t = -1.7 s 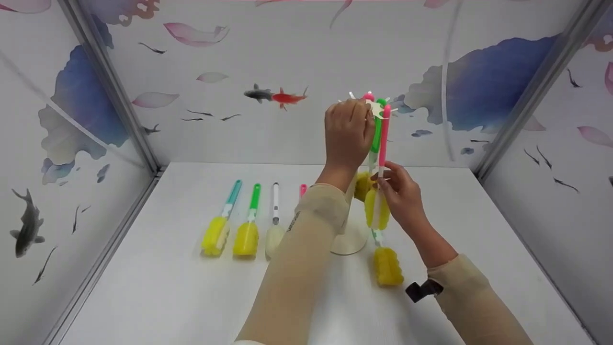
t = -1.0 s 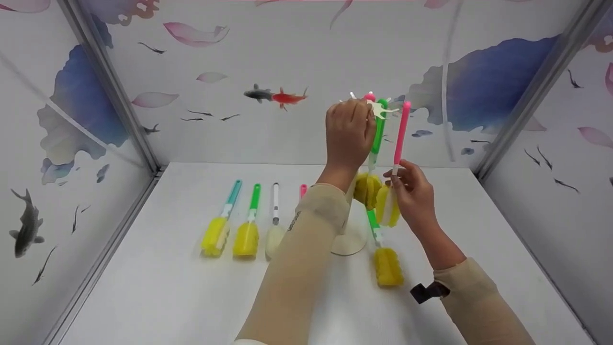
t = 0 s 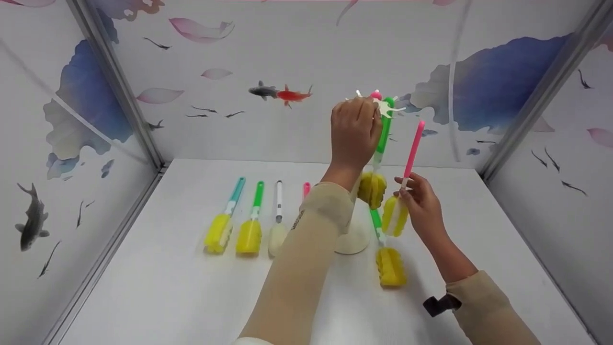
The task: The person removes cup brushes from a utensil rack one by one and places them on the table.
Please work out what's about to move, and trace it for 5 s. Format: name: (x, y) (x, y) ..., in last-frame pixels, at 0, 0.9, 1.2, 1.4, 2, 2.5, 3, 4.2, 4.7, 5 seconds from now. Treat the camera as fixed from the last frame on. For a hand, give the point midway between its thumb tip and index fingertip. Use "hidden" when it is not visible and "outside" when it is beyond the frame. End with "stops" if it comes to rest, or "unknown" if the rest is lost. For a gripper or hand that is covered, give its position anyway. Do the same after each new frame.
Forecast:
pink-handled yellow sponge cup brush: (405, 182) (406, 196) (405, 196) (405, 197) (405, 202) (408, 202) (415, 204) (413, 231) (412, 237) (411, 240)
right hand: (405, 183) (408, 195) (406, 196) (408, 196) (406, 200) (409, 199) (415, 199) (415, 222) (412, 228) (411, 231)

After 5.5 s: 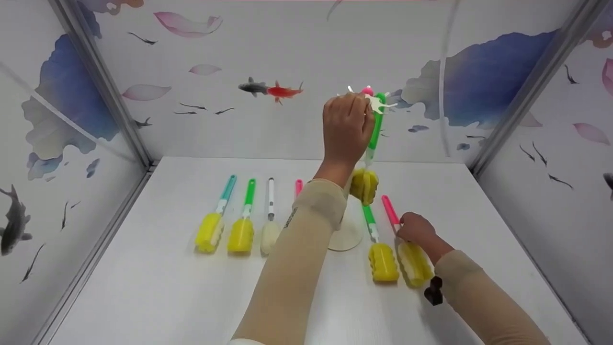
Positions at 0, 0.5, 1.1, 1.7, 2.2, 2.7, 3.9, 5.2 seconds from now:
right hand: (401, 229) (401, 229) (403, 229) (390, 201) (380, 181) (373, 165) (369, 157) (375, 155)

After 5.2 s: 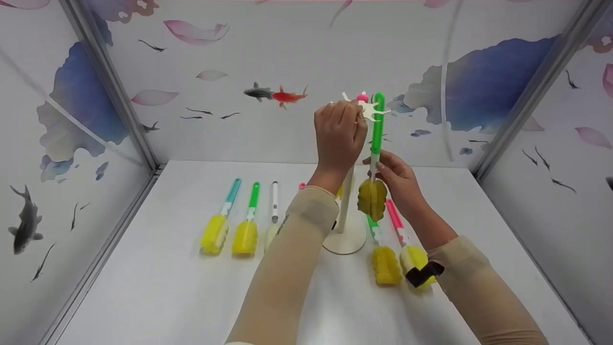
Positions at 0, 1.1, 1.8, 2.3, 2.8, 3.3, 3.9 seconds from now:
green-handled dark yellow sponge cup brush: (374, 158) (394, 175) (416, 194) (428, 201) (437, 213) (439, 223) (439, 232)
right hand: (377, 158) (396, 171) (417, 188) (431, 194) (439, 205) (440, 216) (439, 228)

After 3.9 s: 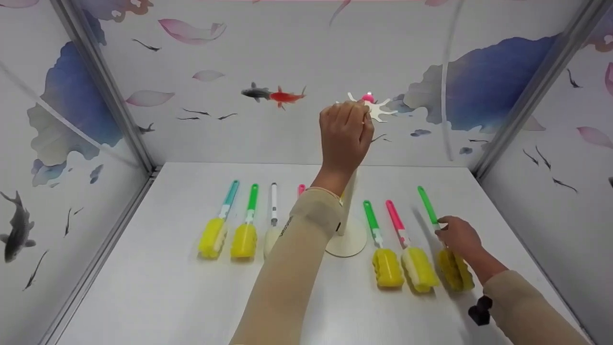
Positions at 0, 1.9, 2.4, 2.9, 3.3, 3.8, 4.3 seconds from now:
green-handled dark yellow sponge cup brush: (441, 234) hidden hidden (434, 246) stops

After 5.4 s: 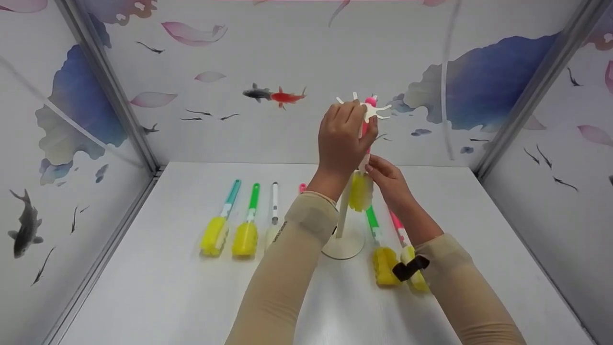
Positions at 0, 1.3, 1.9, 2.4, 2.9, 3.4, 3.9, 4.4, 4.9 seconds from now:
pink-handled yellow sponge cup brush: (365, 159) (376, 157) (384, 174) (396, 182) (415, 193) (432, 199) (450, 206) (463, 212) (470, 221)
right hand: (367, 162) (380, 158) (387, 170) (398, 182) (416, 191) (434, 197) (452, 202) (463, 207) (469, 217)

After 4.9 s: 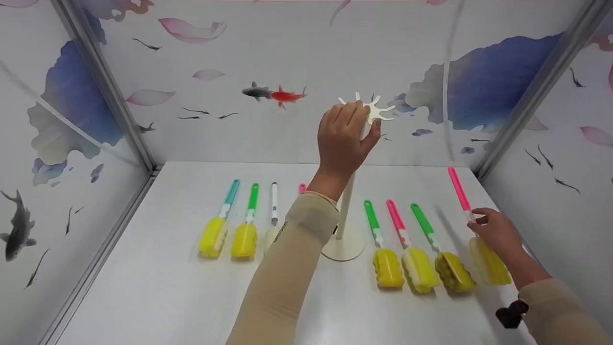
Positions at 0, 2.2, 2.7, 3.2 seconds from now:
pink-handled yellow sponge cup brush: (473, 223) (462, 243) stops
right hand: (471, 219) (462, 240) (462, 236) unknown

